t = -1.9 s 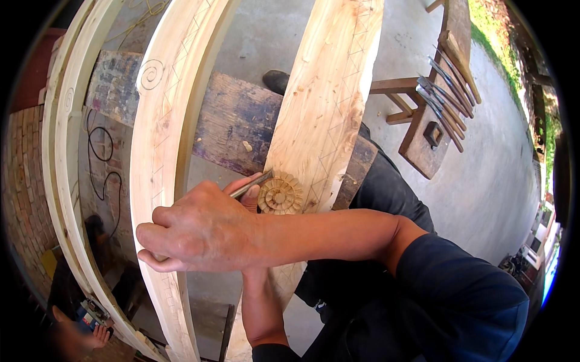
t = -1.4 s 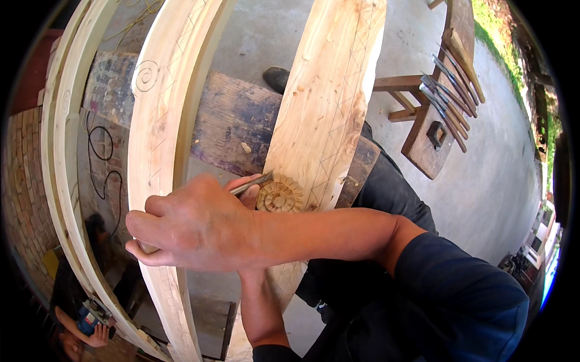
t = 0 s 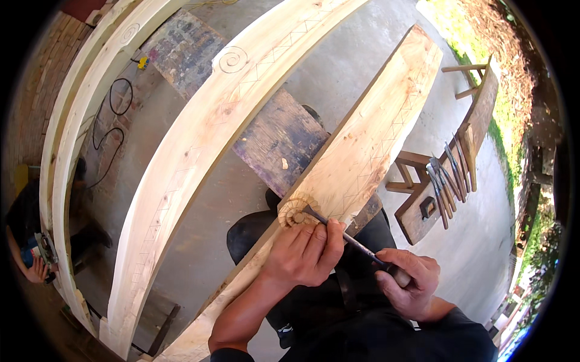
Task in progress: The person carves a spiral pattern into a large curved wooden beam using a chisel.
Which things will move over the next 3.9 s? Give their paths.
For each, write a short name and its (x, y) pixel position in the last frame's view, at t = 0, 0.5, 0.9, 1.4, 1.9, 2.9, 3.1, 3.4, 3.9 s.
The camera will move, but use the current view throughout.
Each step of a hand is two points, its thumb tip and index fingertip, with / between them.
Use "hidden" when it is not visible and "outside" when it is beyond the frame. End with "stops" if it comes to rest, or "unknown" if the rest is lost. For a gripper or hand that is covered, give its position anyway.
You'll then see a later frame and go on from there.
wood-handled carving chisel: (361, 248) (354, 239) (353, 237) (352, 235) (351, 235) (351, 230) stops
left hand: (335, 225)/(331, 217) (333, 227)/(336, 208) (330, 225)/(336, 209) (329, 224)/(335, 206) (327, 224)/(336, 206) (322, 218)/(332, 202) (325, 220)/(333, 195) (316, 217)/(333, 196) (318, 216)/(333, 197)
right hand: (371, 276)/(378, 256) (370, 262)/(361, 244) (369, 261)/(361, 244) (368, 260)/(358, 241) (368, 259)/(358, 241) (370, 253)/(362, 235) (373, 247)/(364, 231) (377, 244)/(364, 228) (372, 251)/(363, 232)

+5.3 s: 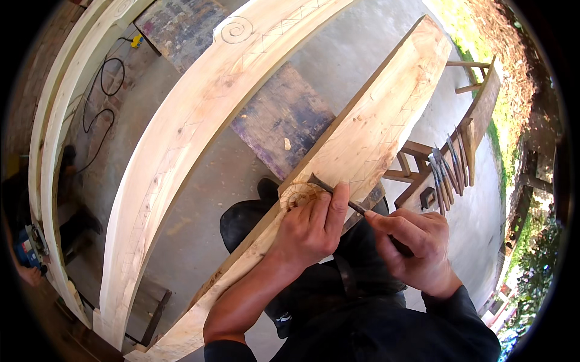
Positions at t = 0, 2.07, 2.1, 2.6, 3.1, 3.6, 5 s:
wood-handled carving chisel: (361, 210) (359, 220) (359, 220) (355, 219) (353, 219) (352, 218) (357, 216)
left hand: (326, 200)/(338, 182) (319, 210)/(336, 191) (319, 210)/(335, 191) (318, 209)/(332, 190) (316, 210)/(330, 189) (313, 207)/(326, 187) (322, 208)/(332, 185)
right hand: (381, 231)/(371, 216) (372, 241)/(368, 223) (371, 241)/(368, 224) (370, 237)/(364, 222) (369, 239)/(364, 223) (367, 243)/(365, 220) (374, 238)/(364, 221)

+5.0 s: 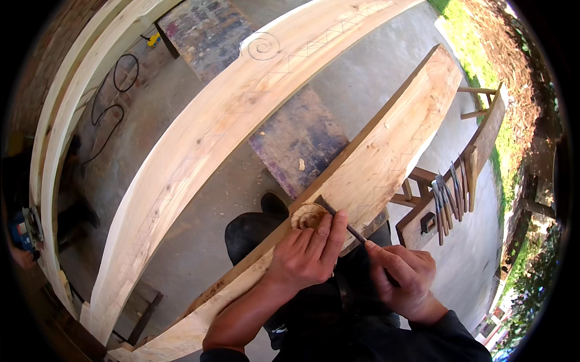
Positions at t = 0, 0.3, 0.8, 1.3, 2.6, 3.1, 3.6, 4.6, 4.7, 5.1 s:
wood-handled carving chisel: (361, 238) (362, 236) (361, 237) (258, 271) (229, 179) (230, 181) (226, 188) (203, 231) (201, 228) (196, 216)
left hand: (328, 228)/(339, 208) (328, 226)/(339, 206) (327, 227)/(335, 205) (304, 225)/(306, 209) (299, 191)/(304, 188) (300, 189)/(303, 192) (299, 192)/(299, 197) (281, 208)/(281, 201) (281, 208)/(281, 201) (285, 203)/(285, 196)
right hand: (375, 260)/(368, 243) (379, 256)/(371, 239) (374, 259)/(368, 243) (254, 280)/(246, 267) (176, 175)/(177, 186) (177, 177)/(178, 189) (173, 181)/(177, 191) (207, 276)/(192, 267) (206, 275)/(191, 267) (199, 262)/(187, 251)

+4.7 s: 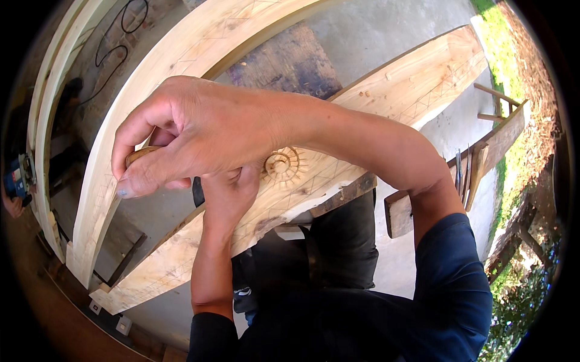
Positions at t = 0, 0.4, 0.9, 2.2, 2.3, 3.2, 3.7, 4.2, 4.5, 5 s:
wood-handled carving chisel: (156, 154) (152, 140) (154, 130) (214, 104) (204, 105) (187, 117) (184, 121) (155, 129) (152, 130) (155, 108)
left hand: (256, 149)/(258, 141) (260, 143)/(262, 136) (266, 138)/(265, 135) (268, 129)/(271, 117) (273, 132)/(274, 126) (272, 135)/(273, 132) (273, 136)/(272, 132) (268, 137)/(265, 128) (265, 139)/(263, 132) (266, 137)/(263, 136)
right hand: (129, 196)/(131, 191) (126, 181)/(131, 173) (124, 166)/(132, 160) (124, 76)/(135, 105) (121, 89)/(132, 107) (121, 111)/(133, 123) (126, 117)/(140, 133) (128, 156)/(139, 149) (129, 159)/(138, 149) (124, 130)/(134, 129)

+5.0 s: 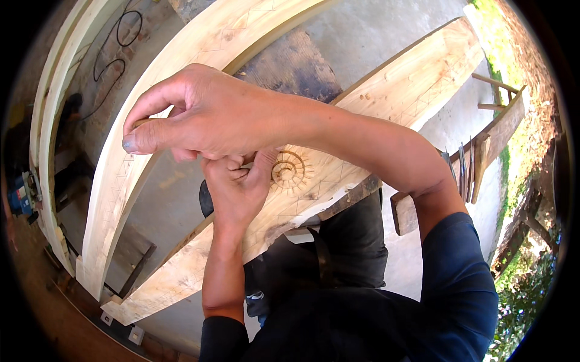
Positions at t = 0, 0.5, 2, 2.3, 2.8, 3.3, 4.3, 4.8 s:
wood-handled carving chisel: (159, 125) (181, 122) (189, 131) (189, 131) (185, 128) (187, 125) (205, 119) (225, 112)
left hand: (271, 146)/(267, 144) (272, 138)/(270, 134) (274, 143)/(274, 143) (273, 144)/(272, 143) (272, 145)/(272, 143) (276, 141)/(274, 139) (275, 142)/(274, 138) (280, 139)/(278, 129)
right hand: (130, 151)/(139, 147) (128, 111)/(137, 114) (135, 126)/(145, 127) (137, 126)/(147, 125) (140, 127)/(146, 124) (142, 118)/(150, 116) (145, 105)/(149, 117) (156, 91)/(154, 108)

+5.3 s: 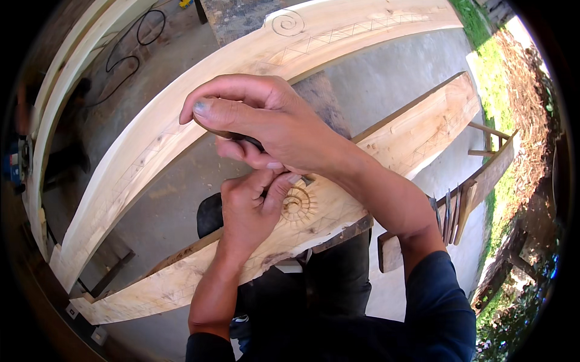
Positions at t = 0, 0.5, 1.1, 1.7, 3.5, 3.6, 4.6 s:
wood-handled carving chisel: (250, 141) (229, 146) (230, 137) (224, 144) (217, 152) (217, 152) (246, 144)
right hand: (198, 108)/(185, 125) (187, 126)/(180, 133) (187, 112)/(179, 124) (183, 119)/(178, 131) (179, 133)/(177, 144) (178, 134)/(177, 143) (187, 119)/(180, 128)

